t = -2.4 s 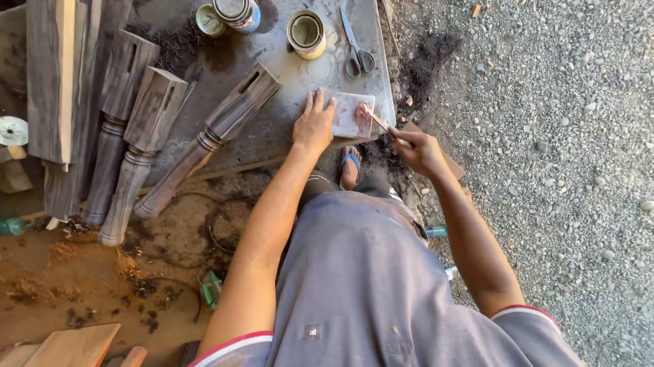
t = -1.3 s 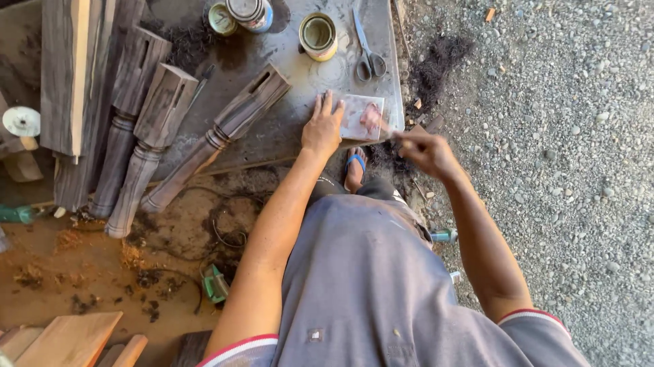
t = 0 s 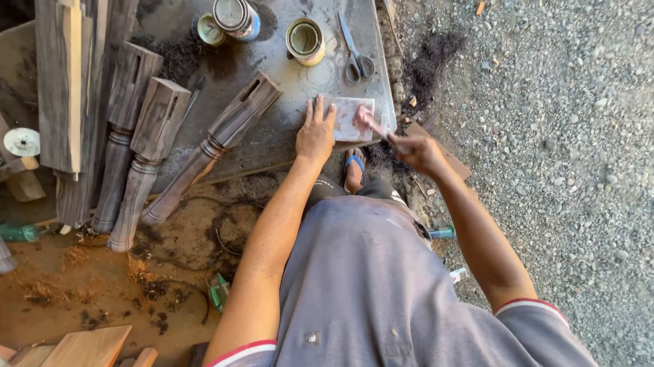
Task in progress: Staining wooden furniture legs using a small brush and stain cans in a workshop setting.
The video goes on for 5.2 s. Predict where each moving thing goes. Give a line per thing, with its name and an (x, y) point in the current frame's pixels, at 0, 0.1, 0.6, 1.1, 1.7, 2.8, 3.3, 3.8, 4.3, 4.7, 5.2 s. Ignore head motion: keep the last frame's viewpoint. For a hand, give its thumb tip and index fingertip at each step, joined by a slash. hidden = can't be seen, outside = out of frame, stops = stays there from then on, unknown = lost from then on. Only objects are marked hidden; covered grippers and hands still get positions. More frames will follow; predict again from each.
long thin wooden mixing stick: (389, 137) (397, 143) (389, 140) (392, 149) (391, 149) (390, 127) (392, 133) (382, 126) (388, 124) (394, 125) (389, 138)
right hand: (398, 149)/(392, 138) (405, 151)/(398, 142) (392, 145)/(386, 134) (397, 156)/(391, 145) (397, 154)/(393, 140) (394, 142)/(387, 133) (398, 148)/(396, 130) (392, 142)/(386, 127) (407, 133)/(391, 120) (404, 137)/(397, 128) (398, 144)/(390, 132)

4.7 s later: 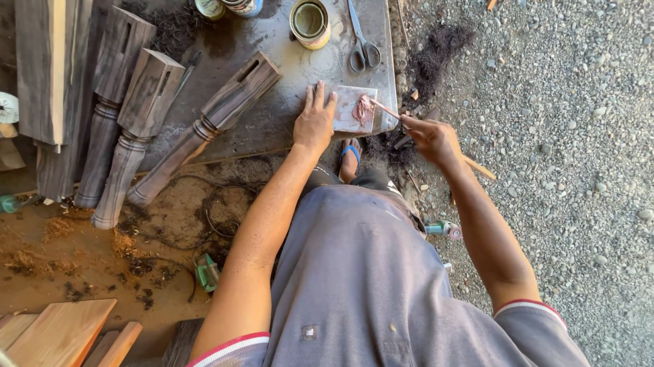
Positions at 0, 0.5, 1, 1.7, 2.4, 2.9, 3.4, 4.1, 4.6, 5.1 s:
long thin wooden mixing stick: (400, 117) (394, 131) (402, 126) (394, 121) (397, 138) (390, 139) (402, 125) (394, 127) (396, 140) (398, 116)
right hand: (409, 130)/(402, 121) (403, 137)/(395, 124) (405, 135)/(397, 123) (396, 133)/(391, 121) (403, 142)/(398, 130) (394, 146)/(388, 135) (402, 142)/(399, 127) (400, 139)/(396, 126) (401, 147)/(396, 134) (402, 129)/(396, 117)

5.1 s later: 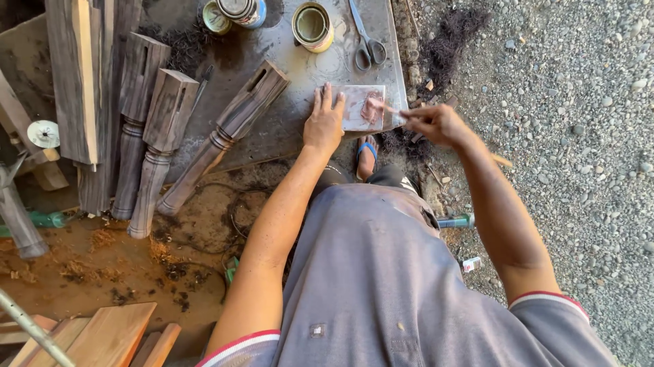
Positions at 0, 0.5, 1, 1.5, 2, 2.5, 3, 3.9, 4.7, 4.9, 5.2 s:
small square mixing board with pink putty: (360, 107) (355, 109) (361, 121) (357, 125) stops
long thin wooden mixing stick: (403, 114) (389, 121) (400, 137) (400, 134) (383, 147) (384, 139) (385, 130) (388, 147) (391, 148) (394, 138) (385, 139)
left hand: (337, 123)/(341, 93) (344, 140)/(337, 87) (338, 144)/(350, 91) (336, 146)/(352, 96) stops
right hand: (408, 127)/(401, 115) (395, 142)/(392, 124) (406, 149)/(402, 134) (401, 155)/(396, 139) (389, 160)/(385, 145) (387, 156)/(387, 139) (391, 143)/(386, 133) (394, 154)/(387, 153) (397, 162)/(396, 148) (397, 157)/(397, 141) (388, 159)/(389, 139)

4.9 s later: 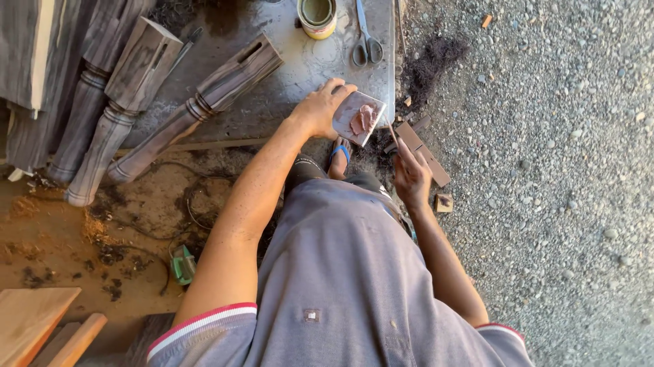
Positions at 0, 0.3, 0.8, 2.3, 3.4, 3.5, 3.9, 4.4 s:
left hand: (335, 141)/(354, 87) (333, 137)/(354, 88) (332, 137)/(354, 86) (336, 136)/(358, 90) (337, 125)/(358, 90) stops
right hand: (394, 158)/(398, 141) (384, 158)/(390, 139) (396, 159)/(399, 141) (406, 160)/(403, 148) (409, 145)/(403, 137) (406, 145)/(402, 135) (405, 160)/(401, 149) (406, 149)/(400, 138)

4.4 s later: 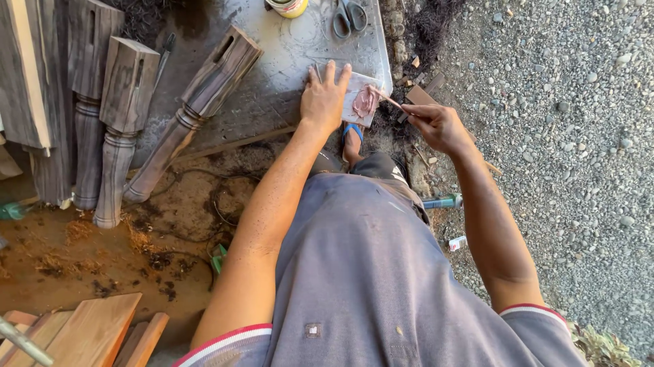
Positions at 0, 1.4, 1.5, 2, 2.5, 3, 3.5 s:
long thin wooden mixing stick: (405, 110) (396, 112) (396, 115) (398, 132) (398, 125) (403, 134) (393, 123)
left hand: (330, 110)/(347, 64) (329, 110)/(344, 63) (329, 111)/(344, 64) (331, 112)/(345, 65) (331, 114)/(346, 66) (331, 113)/(346, 67) (333, 128)/(343, 71)
right hand: (410, 120)/(402, 109) (401, 122)/(395, 107) (402, 128)/(394, 112) (405, 141)/(399, 130) (407, 140)/(398, 123) (410, 149)/(404, 132) (394, 135)/(390, 120)

